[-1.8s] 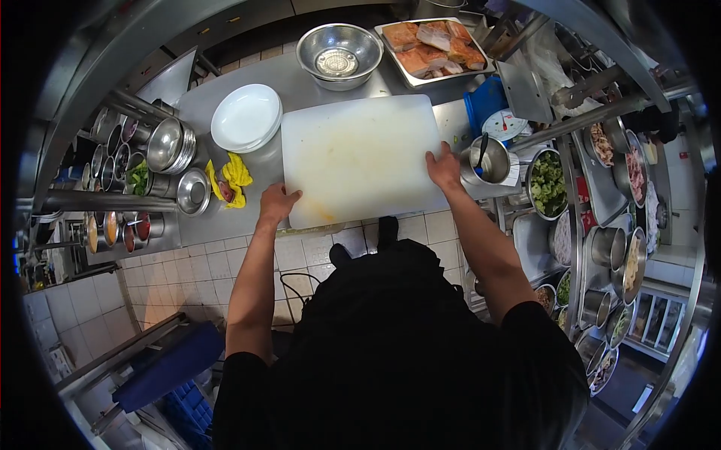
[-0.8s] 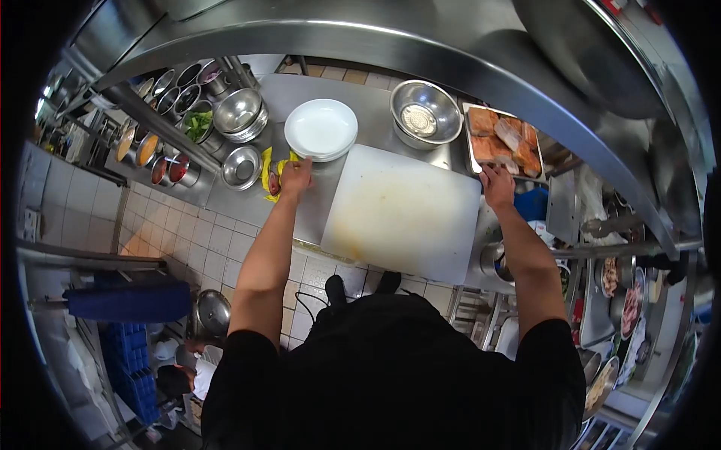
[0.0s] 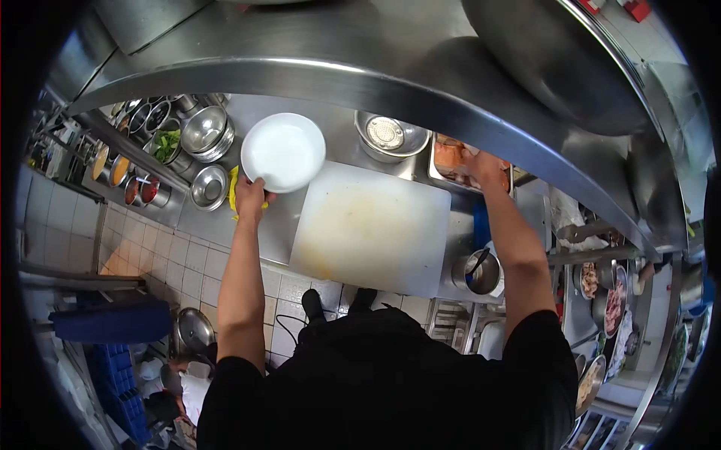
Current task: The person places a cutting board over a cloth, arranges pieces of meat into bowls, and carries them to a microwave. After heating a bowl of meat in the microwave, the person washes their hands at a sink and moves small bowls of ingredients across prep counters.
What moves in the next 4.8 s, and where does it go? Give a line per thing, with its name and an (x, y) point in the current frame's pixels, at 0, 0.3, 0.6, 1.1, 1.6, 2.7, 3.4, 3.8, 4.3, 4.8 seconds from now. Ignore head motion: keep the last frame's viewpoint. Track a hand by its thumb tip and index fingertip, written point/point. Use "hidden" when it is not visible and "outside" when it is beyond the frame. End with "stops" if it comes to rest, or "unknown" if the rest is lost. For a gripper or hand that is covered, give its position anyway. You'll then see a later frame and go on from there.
shallow white bowl: (283, 152) (340, 229) (367, 241) (365, 247) (374, 244) stops
piece of pork belly: hidden hidden (452, 167) (375, 238) (385, 232) (380, 239) (361, 234) stops
piece of pork belly: hidden hidden hidden hidden hidden hidden hidden hidden (444, 129) (399, 236)
left hand: (262, 180)/(261, 178) (310, 245)/(307, 244) (336, 250)/(334, 250) (349, 261)/(333, 227) (386, 250)/(378, 219) (372, 249)/(378, 223) (360, 257)/(347, 220) (362, 259)/(350, 212) (347, 273)/(313, 231) (356, 257)/(360, 215)
right hand: (466, 150)/(478, 142) (488, 129)/(491, 128) (473, 159)/(452, 156) (386, 229)/(375, 224) (399, 229)/(397, 234) (387, 252)/(387, 225) (377, 239)/(376, 225) (455, 140)/(466, 130) (443, 120)/(459, 116) (414, 225)/(401, 232)

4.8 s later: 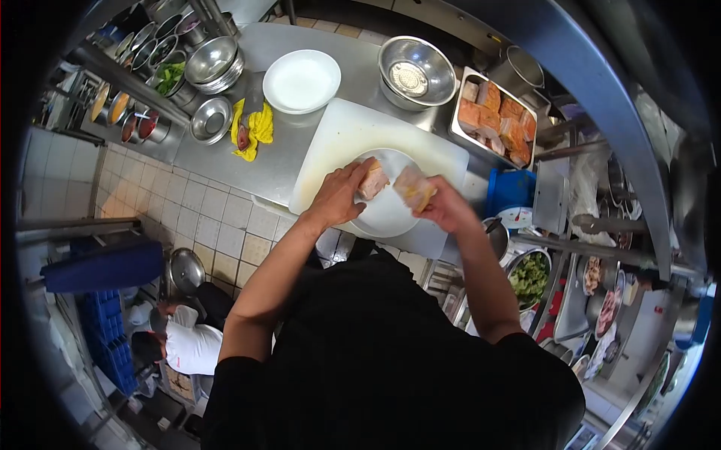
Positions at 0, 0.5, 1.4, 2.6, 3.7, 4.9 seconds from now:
piece of pork belly: (413, 188) (389, 196) stops
piece of pork belly: hidden hidden (473, 118) (413, 203) stops
piece of pork belly: hidden hidden hidden hidden (488, 95) (403, 169)
left hand: (362, 204)/(373, 159) (357, 199)/(373, 161) (326, 229)/(300, 185) (373, 213)/(395, 168) (351, 218)/(323, 163) (334, 238)/(317, 195)
right hand: (430, 178)/(414, 184) (411, 183)/(399, 204) (478, 119)/(493, 108) (407, 212)/(425, 193) (480, 89)/(498, 93) (407, 144)/(427, 169)

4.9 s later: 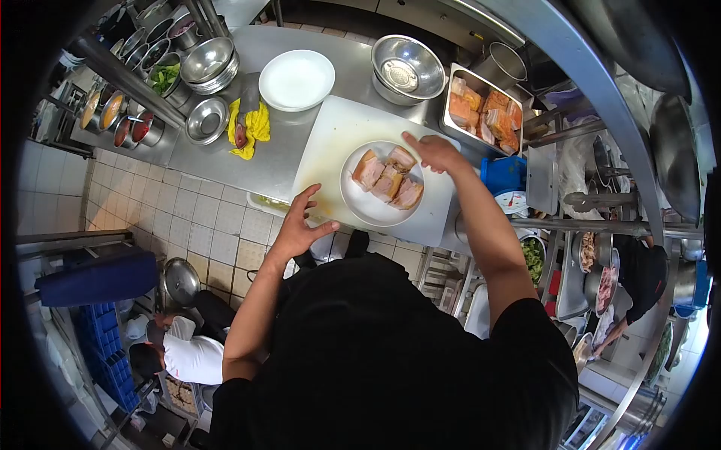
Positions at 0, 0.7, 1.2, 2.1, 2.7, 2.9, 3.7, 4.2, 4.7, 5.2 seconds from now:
shallow white bowl: (382, 183) (382, 183) (382, 183) (382, 183) (382, 183) (382, 183) (382, 183) (382, 183) (382, 183) (404, 190)
shallow white bowl: (296, 80) (296, 80) (296, 80) (296, 80) (294, 80) (295, 80) (334, 115) stops
piece of pork belly: hidden (463, 111) (470, 170) (374, 203) (407, 215) stops
piece of pork belly: hidden hidden hidden hidden (496, 103) (496, 104) (393, 87) (304, 105) (321, 112) (321, 112)
left hand: (339, 227)/(320, 187) (326, 233)/(298, 205) (333, 230)/(313, 200) (369, 219)/(366, 192) (279, 109)/(284, 123) (286, 101)/(291, 113) (322, 143)/(328, 148) (308, 149)/(311, 158) (319, 135)/(316, 138) (322, 144)/(319, 142)
right hand: (405, 134)/(424, 159) (455, 114)/(457, 97) (493, 166)/(461, 158) (387, 211)/(367, 213) (495, 110)/(501, 106) (489, 115)/(506, 104) (404, 103)/(408, 79) (315, 113)/(317, 88) (431, 192)/(429, 189) (439, 199)/(436, 193)

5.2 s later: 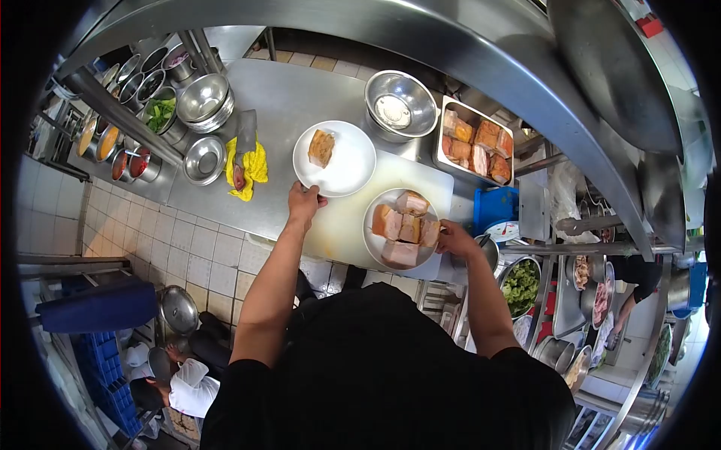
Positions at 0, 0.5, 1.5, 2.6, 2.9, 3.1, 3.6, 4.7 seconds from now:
piece of pork belly: hidden (498, 138) (365, 164) (340, 166) stops
piece of pork belly: hidden hidden hidden (498, 169) (498, 172) (500, 170) (437, 167) (361, 169)
left hand: (320, 186)/(317, 184) (318, 203)/(316, 209) (304, 213)/(281, 188) (258, 307)/(241, 268) (240, 303)/(211, 282) (246, 306)/(219, 286) (245, 273)/(227, 250) (257, 278)/(248, 262)
right hand: (435, 235)/(432, 228) (501, 136)/(507, 126) (369, 178)/(368, 144) (488, 155)/(498, 155) (484, 161)/(492, 167) (493, 160)/(496, 161) (461, 168)/(425, 141) (393, 143)/(393, 145)

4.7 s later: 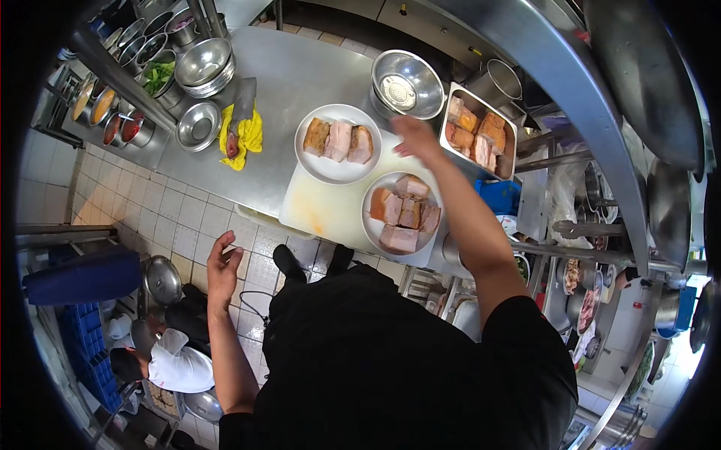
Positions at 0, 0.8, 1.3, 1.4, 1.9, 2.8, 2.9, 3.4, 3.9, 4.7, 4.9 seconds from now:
piece of pork belly: hidden (495, 114) (344, 109) stops
piece of pork belly: hidden hidden hidden hidden hidden hidden hidden (501, 141) (502, 118) (336, 163) (332, 164)
left hand: (241, 251)/(234, 234) (244, 297)/(233, 286) (243, 265)/(234, 251) (240, 275)/(231, 262) (231, 284)/(223, 271) (254, 306)/(245, 297) (256, 314)/(246, 306) (251, 323)/(240, 316) (243, 273)/(234, 262) (264, 242)/(264, 228) (257, 239)/(258, 223)
right hand: (396, 122)/(395, 124) (504, 106)/(502, 112) (346, 93)/(354, 104) (342, 100)/(354, 107) (426, 71)/(436, 89) (491, 129)/(497, 127) (487, 135)/(496, 125) (493, 127)/(508, 120) (505, 110)/(514, 105) (322, 171)/(345, 165) (319, 178)/(340, 172)

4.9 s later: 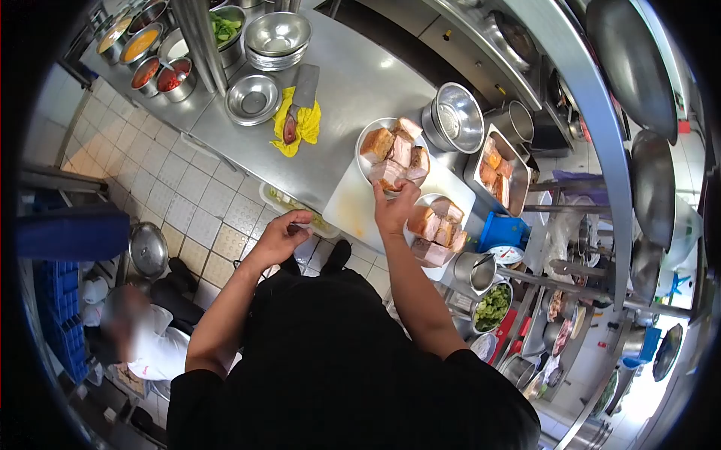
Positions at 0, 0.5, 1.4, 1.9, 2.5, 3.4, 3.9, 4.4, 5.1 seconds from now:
shallow white bowl: (435, 231) (435, 231) (436, 232) (331, 215) (100, 119) hidden hidden hidden hidden
shallow white bowl: (392, 155) (392, 155) (328, 194) (144, 228) (72, 188) hidden hidden hidden hidden
left hand: (311, 233)/(312, 217) (367, 164)/(360, 167) (295, 223)/(300, 222) (136, 272)/(143, 267) (71, 226)/(75, 222) unknown
right hand: (379, 185)/(400, 185) (447, 280)/(443, 279) (421, 258)/(417, 255) (338, 261)/(338, 250) (114, 137)/(118, 130) unknown

